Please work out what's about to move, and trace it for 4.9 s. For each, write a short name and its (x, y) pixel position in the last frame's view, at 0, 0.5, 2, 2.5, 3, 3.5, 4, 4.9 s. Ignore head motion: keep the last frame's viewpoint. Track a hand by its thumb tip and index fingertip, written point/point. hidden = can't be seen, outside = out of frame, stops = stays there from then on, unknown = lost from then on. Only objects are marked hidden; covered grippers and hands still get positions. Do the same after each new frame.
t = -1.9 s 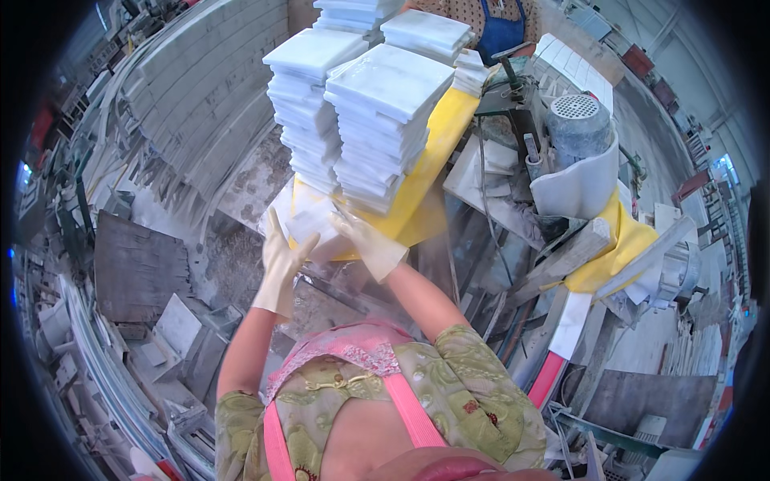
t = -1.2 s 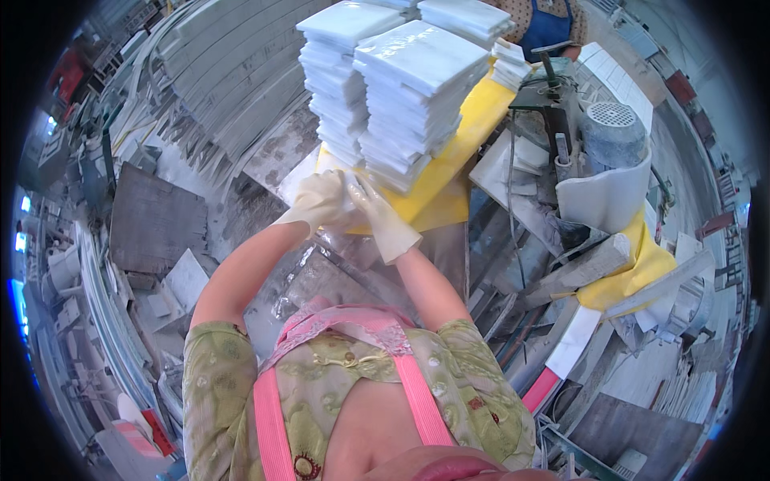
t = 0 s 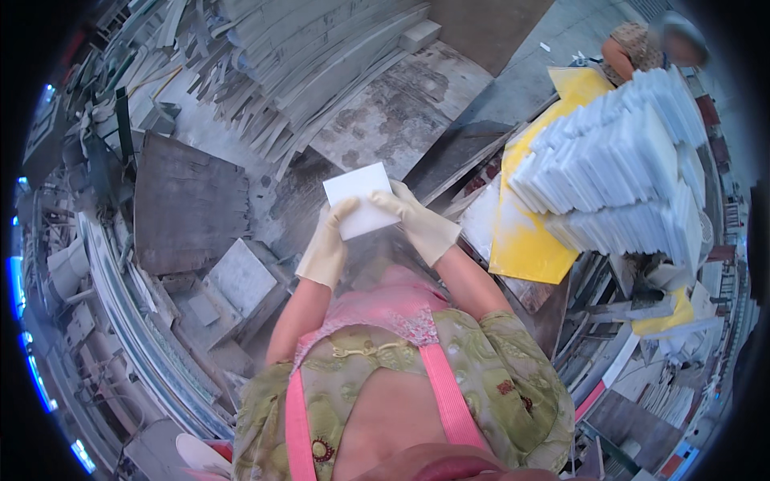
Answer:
small stack of white marble tiles: (362, 200) (372, 122) (400, 53) (401, 45) (405, 52) (404, 52) (405, 47) (400, 55)
left hand: (354, 200)/(358, 188) (367, 110)/(371, 115) (363, 80)/(364, 88) (378, 73)/(378, 81) (376, 59)/(379, 67) (385, 59)/(385, 70) (382, 66)/(376, 75) (378, 73)/(376, 73)
right hand: (373, 194)/(363, 181) (383, 120)/(376, 118) (400, 59)/(407, 46) (398, 52)/(409, 36) (411, 49)/(427, 53) (412, 46)/(421, 52) (395, 47)/(403, 39) (414, 52)/(410, 58)

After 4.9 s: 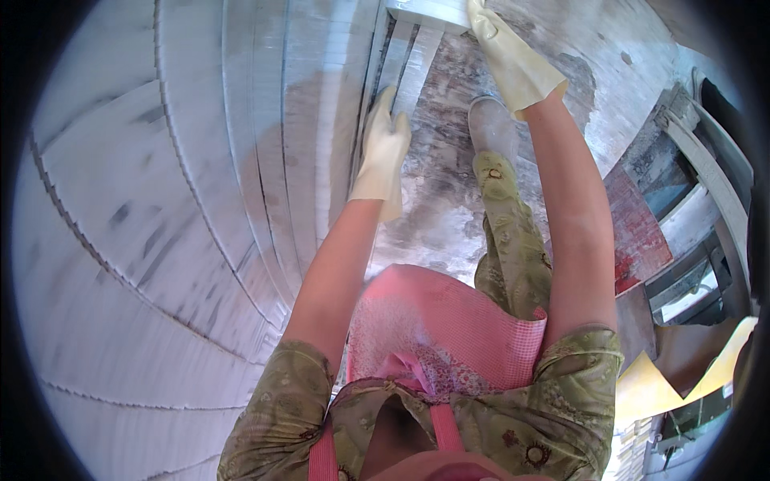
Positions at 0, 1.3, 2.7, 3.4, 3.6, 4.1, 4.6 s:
left hand: (402, 110)/(391, 86) (413, 134)/(416, 104) (400, 200)/(410, 179) (368, 254)/(366, 240) (356, 298)/(354, 289) (376, 283)/(375, 275) (360, 258)/(364, 237)
right hand: outside/(462, 0) (472, 41)/(475, 29) (407, 171)/(413, 158) (437, 148)/(441, 134) (536, 220)/(543, 197) (496, 378)/(501, 363) (477, 373)/(478, 363)

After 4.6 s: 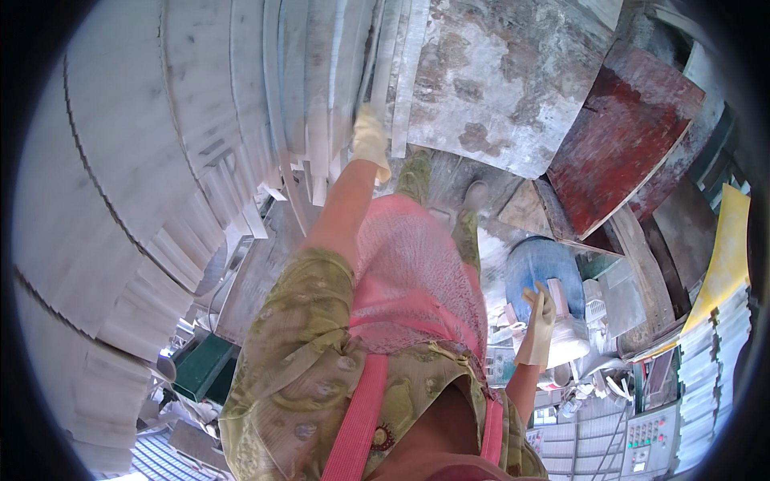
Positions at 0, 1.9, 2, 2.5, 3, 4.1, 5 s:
small stack of white marble tiles: hidden hidden (646, 400) (651, 393) (660, 393) (661, 377) (662, 373)
left hand: (372, 142)/(376, 118) (643, 374)/(642, 376) (649, 374)/(648, 375) (672, 354)/(673, 346) (664, 356)/(666, 348) (655, 359)/(659, 347) (665, 351)/(662, 332)
right hand: (541, 293)/(537, 285) (600, 348)/(598, 340) (604, 353)/(601, 344) (646, 343)/(653, 351) (655, 344)/(666, 349) (661, 340)/(668, 340) (658, 357)/(666, 344)

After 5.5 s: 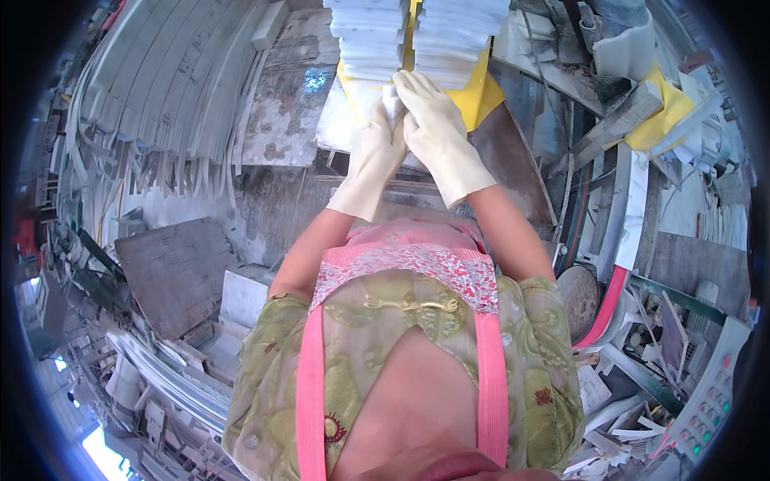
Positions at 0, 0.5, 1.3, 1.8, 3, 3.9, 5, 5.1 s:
small stack of white marble tiles: (392, 102) (398, 106) (399, 123) (386, 114) (393, 110) (395, 109) (392, 107) (386, 107)
left hand: (404, 119)/(378, 99) (398, 120)/(383, 100) (387, 127)/(387, 110) (398, 110)/(376, 108) stops
right hand: (413, 108)/(399, 78) (428, 101)/(422, 71) (435, 134)/(431, 115) (578, 225)/(570, 219) (589, 286)/(610, 285) (589, 293)/(607, 291) (587, 303)/(603, 300) (588, 307)/(603, 304)

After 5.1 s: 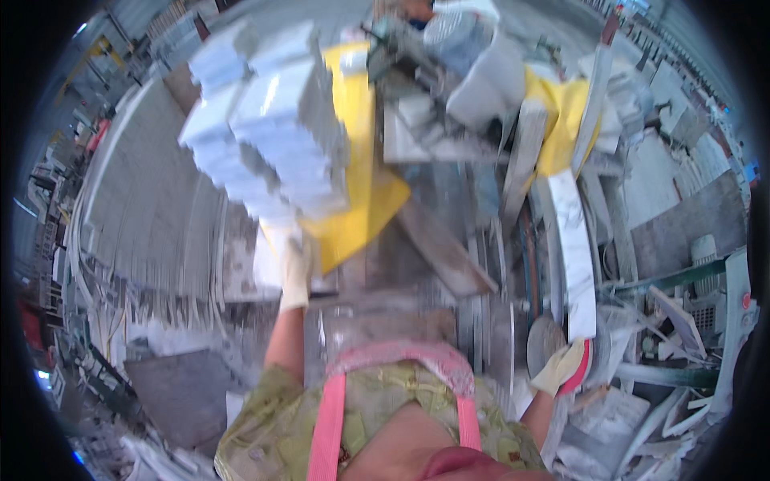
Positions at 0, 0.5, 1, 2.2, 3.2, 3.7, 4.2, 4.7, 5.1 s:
white marble tiles with grey veins: (582, 325) (581, 313) (581, 301) (359, 234) (318, 261) (314, 244) stops
left hand: (307, 241)/(296, 242) (303, 240)/(294, 243) (302, 240)/(292, 241) (314, 240)/(310, 245) (311, 253)/(304, 255) (320, 248)/(299, 253) stops
right hand: (565, 349)/(583, 338) (568, 330)/(589, 309) (572, 318)/(582, 295) (369, 232)/(365, 233) (308, 292)/(328, 288) (334, 257)/(326, 246) (324, 246)/(309, 231) (311, 239)/(313, 235) (310, 237)/(311, 231)

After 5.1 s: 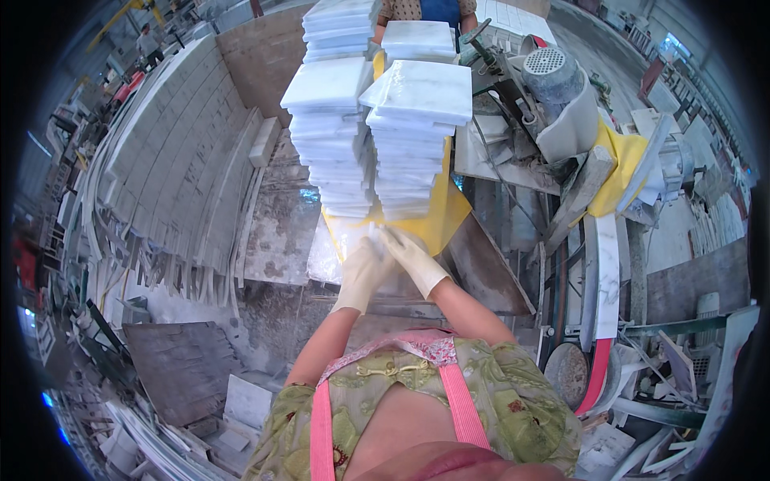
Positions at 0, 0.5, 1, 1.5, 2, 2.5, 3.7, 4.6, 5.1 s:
small stack of white marble tiles: (374, 239) (376, 239) (376, 240) (374, 240) (372, 242) (369, 245) (360, 238) stops
left hand: (391, 245)/(367, 250) (393, 248)/(366, 249) (392, 250)/(366, 249) (392, 250)/(365, 250) (392, 255)/(364, 249) (384, 251)/(352, 236) (376, 247)/(349, 243) (376, 252)/(348, 246) (373, 246)/(348, 243)
right hand: (384, 235)/(380, 228) (390, 243)/(385, 227) (395, 253)/(394, 236) (404, 247)/(395, 223) (379, 249)/(375, 221) (503, 211)/(499, 225) (583, 366)/(605, 351) (595, 362)/(610, 348) (588, 348)/(604, 327)

